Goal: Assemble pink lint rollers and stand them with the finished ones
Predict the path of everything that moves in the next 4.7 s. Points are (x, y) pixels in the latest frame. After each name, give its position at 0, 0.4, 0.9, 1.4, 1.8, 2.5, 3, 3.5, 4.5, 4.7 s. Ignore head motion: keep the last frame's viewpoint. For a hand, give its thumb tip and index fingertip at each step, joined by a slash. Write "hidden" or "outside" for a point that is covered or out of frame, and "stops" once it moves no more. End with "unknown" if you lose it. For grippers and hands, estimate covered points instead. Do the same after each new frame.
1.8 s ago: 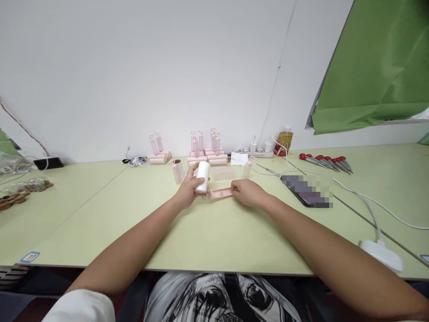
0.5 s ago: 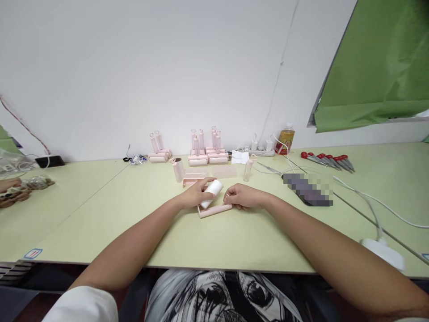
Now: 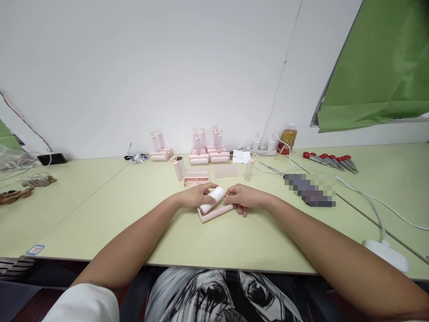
pink roller housing: (217, 213) (217, 216) (218, 214) (223, 207) (220, 202) (217, 204) (216, 204) (216, 203) hidden hidden
left hand: (216, 202)/(221, 190) (214, 207)/(223, 192) (213, 207)/(225, 188) (222, 217)/(227, 182) (217, 210)/(226, 182) (223, 202)/(224, 194) (223, 202)/(223, 192) (223, 202)/(219, 192) (221, 201)/(216, 196) (220, 201)/(217, 194)
right hand: (223, 202)/(228, 203) (225, 205)/(228, 204) (229, 203)/(216, 197) (229, 199)/(219, 189) (228, 195)/(220, 185) (220, 197)/(229, 197) (221, 198)/(229, 198) (221, 196)/(229, 197) (214, 195)/(215, 191) (215, 196)/(214, 191)

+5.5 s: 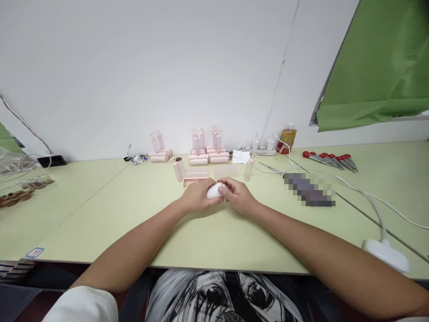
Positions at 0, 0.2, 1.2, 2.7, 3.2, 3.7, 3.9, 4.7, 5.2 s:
white lint roll: (214, 191) (211, 185) (206, 187) (196, 193) (199, 187) (193, 187) (192, 187) (200, 198) (201, 200)
pink roller housing: (218, 197) (218, 189) (213, 192) (205, 195) (207, 187) (202, 186) (201, 186) (209, 199) (211, 202)
clear handle with pink heart loop: (249, 169) (248, 170) hidden (238, 194) (235, 194) (231, 178) (229, 178) (233, 198) (235, 212)
left hand: (222, 197)/(217, 189) (220, 190)/(213, 181) (213, 180)/(211, 176) (202, 182)/(211, 185) (205, 176)/(210, 178) (199, 174)/(204, 180) (198, 174)/(203, 178) (211, 189)/(213, 185) (211, 190)/(214, 186)
right hand: (219, 188)/(216, 183) (245, 162)/(248, 157) unknown

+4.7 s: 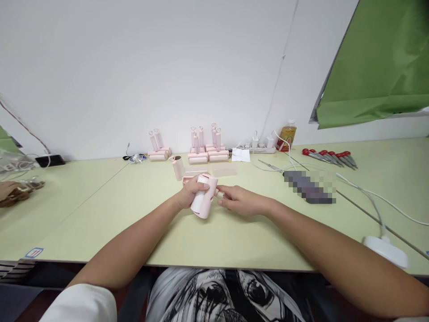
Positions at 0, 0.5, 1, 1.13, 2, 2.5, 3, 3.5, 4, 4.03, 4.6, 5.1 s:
pink roller housing: (208, 198) (210, 200) (208, 193) (208, 192) (207, 192) (207, 194) (209, 196) (207, 190) stops
clear handle with pink heart loop: (232, 196) (235, 210) (233, 201) (233, 199) (232, 203) (228, 200) (229, 202) (232, 196) (236, 193) (236, 193) (232, 186) (232, 184)
left hand: (210, 188)/(213, 184) (211, 189)/(214, 184) (206, 181)/(217, 178) (205, 179)/(215, 177) (205, 181)/(215, 183) (205, 183)/(208, 181) (207, 184)/(210, 181) (203, 179)/(208, 179) (207, 179)/(209, 179) (207, 179)/(209, 179) (207, 178)/(207, 177) (207, 178)/(208, 176)
right hand: (219, 203)/(213, 198) (216, 200)/(215, 193) (218, 184)/(220, 188) (220, 183)/(221, 187) (218, 202)/(216, 188) (217, 199)/(212, 192) (217, 200)/(213, 194) (223, 196)/(220, 187) (228, 176)/(225, 176) (229, 176)/(225, 176) (224, 188)/(222, 174) (227, 187)/(223, 179)

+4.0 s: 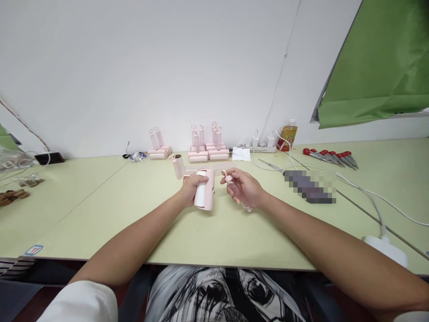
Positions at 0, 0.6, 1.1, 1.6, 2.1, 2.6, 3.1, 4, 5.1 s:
white lint roll: (200, 190) (199, 189) (200, 189) (200, 189) (200, 189) (200, 189) (207, 204) (206, 207) (207, 198)
pink roller housing: (209, 190) (208, 188) (208, 188) (208, 188) (208, 189) (208, 188) (211, 213) (210, 215) (207, 209)
clear handle with pink heart loop: (237, 192) (232, 185) (232, 183) (236, 189) (240, 185) (239, 185) (229, 184) (224, 196) (238, 179)
left hand: (207, 178)/(209, 178) (207, 177)/(208, 175) (207, 177)/(208, 175) (207, 177)/(207, 175) (208, 177)/(207, 175) (207, 177)/(207, 175) (221, 199)/(219, 195) (223, 199)/(216, 204) (216, 206)/(212, 195)
right hand: (230, 175)/(225, 175) (224, 187)/(223, 173) (227, 186)/(223, 178) (228, 171)/(226, 178) (233, 169)/(231, 178) (234, 168)/(232, 175) (225, 189)/(226, 187) (225, 202)/(233, 203) (235, 164)/(235, 177)

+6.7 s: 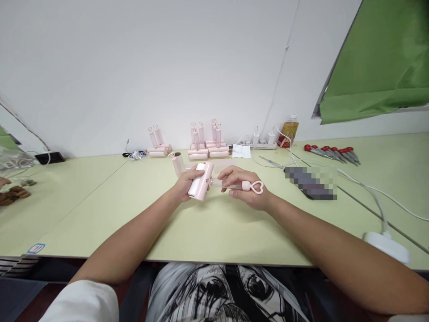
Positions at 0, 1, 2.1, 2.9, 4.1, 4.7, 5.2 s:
white lint roll: (196, 181) (202, 184) (225, 151) (234, 149) (217, 165) (215, 168) (215, 168)
pink roller housing: (204, 182) (209, 187) (235, 151) (244, 150) (226, 164) (224, 166) (223, 167)
clear handle with pink heart loop: (235, 185) (235, 188) (252, 152) (260, 150) (248, 162) (245, 164) (244, 166)
translucent roller cover: (223, 165) (223, 165) hidden (222, 157) (205, 166) (207, 168) (208, 169)
left hand: (206, 172)/(206, 168) (214, 176)/(211, 172) (228, 136)/(230, 142) (226, 154)/(225, 153) (210, 162)/(205, 158) (213, 163)/(210, 159) (212, 164)/(210, 163)
right hand: (228, 193)/(226, 189) (225, 195)/(227, 193) (260, 144)/(256, 148) (269, 145)/(268, 144) (249, 157)/(248, 156) (246, 159)/(245, 158) (244, 158)/(243, 160)

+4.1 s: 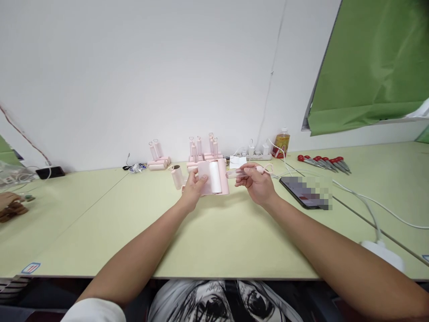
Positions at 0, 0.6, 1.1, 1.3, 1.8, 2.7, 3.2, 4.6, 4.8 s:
white lint roll: (214, 177) (213, 180) (213, 180) (213, 180) (214, 175) (210, 182) (221, 188) (218, 171) (215, 172)
pink roller housing: (223, 176) (221, 178) (221, 179) (222, 179) (222, 175) (218, 182) (223, 187) (218, 166) (215, 168)
clear handle with pink heart loop: (243, 174) (241, 176) (240, 177) (240, 177) (241, 175) (239, 178) (238, 177) (218, 151) (215, 152)
translucent roller cover: (204, 178) (206, 180) (206, 181) (206, 181) (201, 178) (207, 182) (215, 185) (218, 172) (216, 173)
left hand: (208, 174)/(204, 170) (211, 176)/(208, 171) (210, 176)/(208, 175) (209, 175)/(207, 174) (203, 171)/(205, 174) (216, 181)/(213, 173) (227, 204)/(225, 176) (232, 212)/(232, 197) (232, 212)/(232, 200)
right hand: (245, 170)/(244, 168) (242, 171)/(241, 170) (240, 170)/(240, 172) (242, 170)/(240, 172) (244, 169)/(243, 168) (237, 173)/(234, 174) (235, 172)/(233, 177) (217, 152)/(218, 151) (216, 156)/(219, 152)

